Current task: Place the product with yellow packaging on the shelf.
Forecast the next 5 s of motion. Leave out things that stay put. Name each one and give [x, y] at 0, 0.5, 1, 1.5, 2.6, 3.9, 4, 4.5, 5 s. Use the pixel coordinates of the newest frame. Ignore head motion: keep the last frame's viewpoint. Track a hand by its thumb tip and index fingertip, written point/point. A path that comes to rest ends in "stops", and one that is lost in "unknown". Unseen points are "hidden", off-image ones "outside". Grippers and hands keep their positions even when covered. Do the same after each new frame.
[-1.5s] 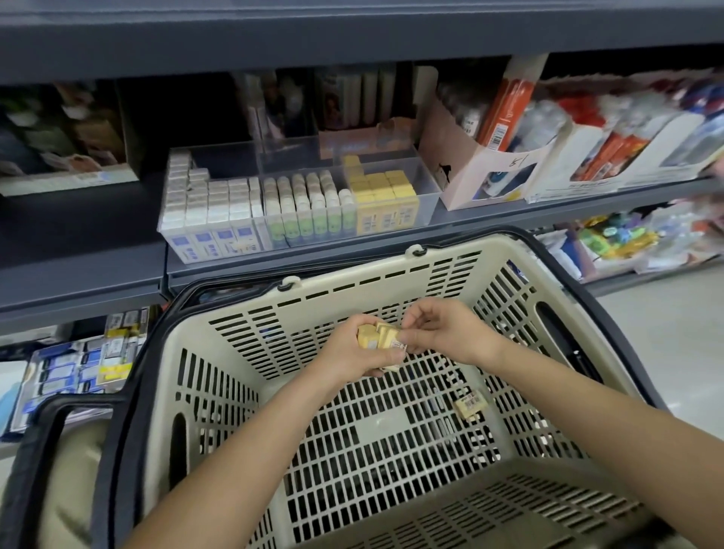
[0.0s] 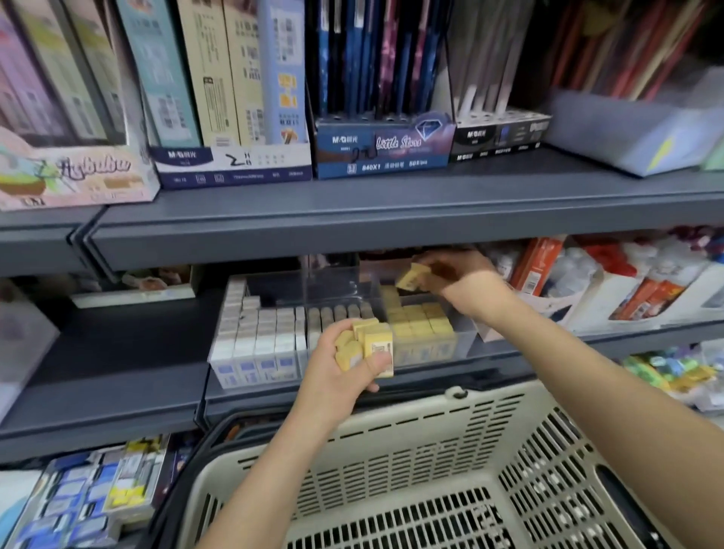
bunch of yellow erasers: [366, 346] [361, 346] [356, 350] [340, 349] [344, 357] stops
yellow eraser: [412, 276] [389, 285] [380, 280] stops
yellow eraser: hidden hidden hidden hidden hidden [380, 359] [387, 356] [407, 288] hidden
left hand: [389, 357]/[369, 323] [382, 356]/[361, 323] [384, 356]/[364, 328] [352, 340]/[347, 325] [365, 347]/[357, 333] [379, 356]/[369, 339] [377, 355]/[368, 346] [380, 362]/[371, 353] [380, 364]/[367, 346]
right hand: [419, 273]/[416, 262] [396, 278]/[386, 281] [366, 341]/[371, 330] [414, 257]/[416, 254] [375, 339]/[362, 327] [379, 344]/[369, 335] [394, 335]/[383, 329] [419, 277]/[406, 281] [383, 299]/[381, 300]

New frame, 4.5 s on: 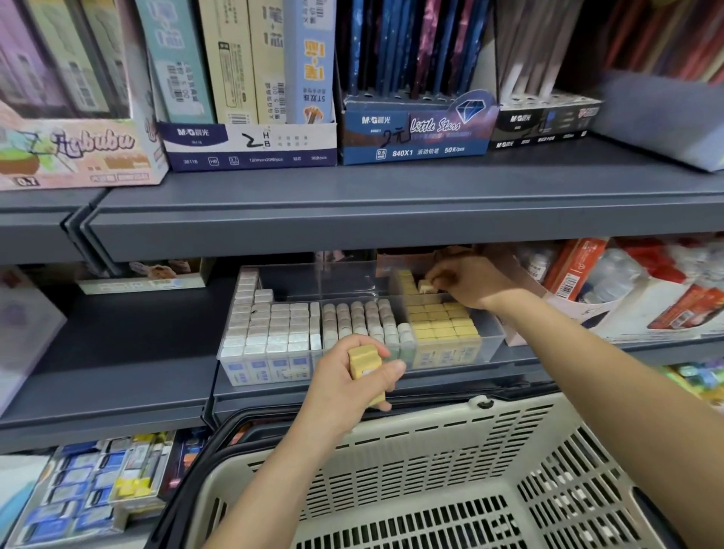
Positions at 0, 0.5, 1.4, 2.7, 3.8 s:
yellow eraser: hidden hidden [412, 339] [428, 287] hidden
yellow eraser: hidden hidden [365, 357] [397, 344] [421, 281]
left hand: [401, 368]/[391, 358] [401, 369]/[386, 349] [390, 358]/[390, 342] [378, 353]/[377, 322] [361, 363]/[354, 325]
right hand: [441, 275]/[426, 279] [405, 300]/[402, 300] [418, 329]/[413, 322] [404, 324]/[396, 324] [424, 277]/[414, 269]

